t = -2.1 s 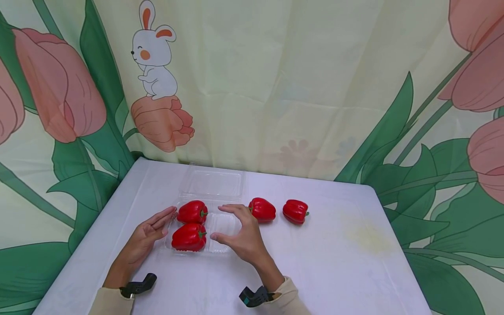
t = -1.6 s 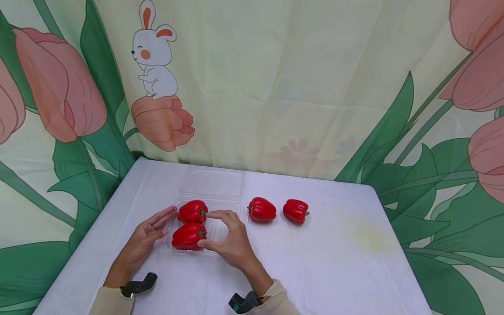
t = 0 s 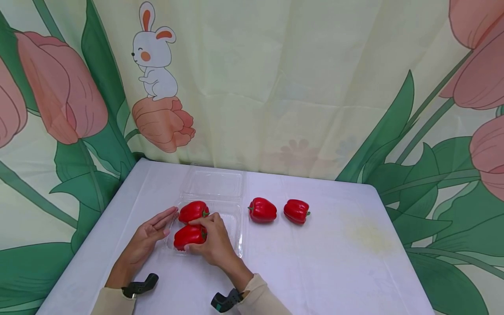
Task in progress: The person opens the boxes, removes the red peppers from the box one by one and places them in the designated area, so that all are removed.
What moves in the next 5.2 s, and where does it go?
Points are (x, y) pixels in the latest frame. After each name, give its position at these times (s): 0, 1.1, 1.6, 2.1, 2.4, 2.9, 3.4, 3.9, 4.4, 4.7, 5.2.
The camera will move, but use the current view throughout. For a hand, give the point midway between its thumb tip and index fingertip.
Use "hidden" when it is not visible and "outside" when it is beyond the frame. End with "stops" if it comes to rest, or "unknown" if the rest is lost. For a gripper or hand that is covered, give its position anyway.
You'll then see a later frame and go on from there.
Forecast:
red bell pepper: (190, 237) (190, 236) (191, 235) (193, 234) (194, 233) (201, 229) (212, 227) (224, 226) (237, 225) (246, 226) (256, 228)
right hand: (189, 235) (189, 234) (192, 233) (193, 231) (195, 230) (203, 226) (213, 224) (227, 224) (241, 223) (250, 223) (261, 227)

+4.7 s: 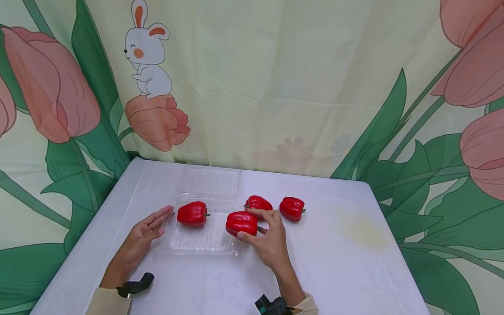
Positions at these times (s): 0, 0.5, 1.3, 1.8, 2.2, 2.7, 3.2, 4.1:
red bell pepper: (242, 224) (252, 226) (257, 233) stops
right hand: (246, 222) (257, 225) (261, 230) (261, 232) (261, 232) (262, 231) (256, 225) (231, 213)

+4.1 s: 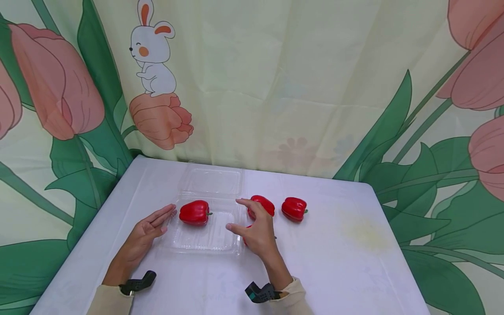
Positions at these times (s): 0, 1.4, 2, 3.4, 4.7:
red bell pepper: (194, 213) (194, 213) (195, 212) (196, 214) (223, 218)
right hand: (234, 213) (200, 209) (196, 212) (199, 215) (228, 219)

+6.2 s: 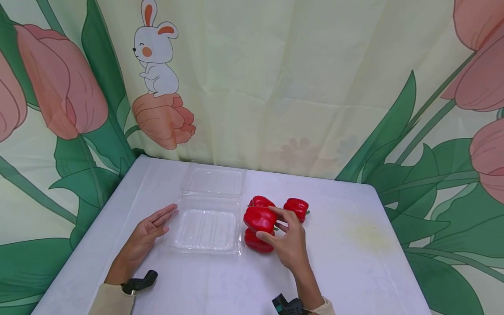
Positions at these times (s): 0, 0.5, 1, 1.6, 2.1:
red bell pepper: (260, 220) (274, 222) (287, 226) (297, 231) (297, 235)
right hand: (267, 221) (280, 221) (294, 226) (304, 229) (304, 233)

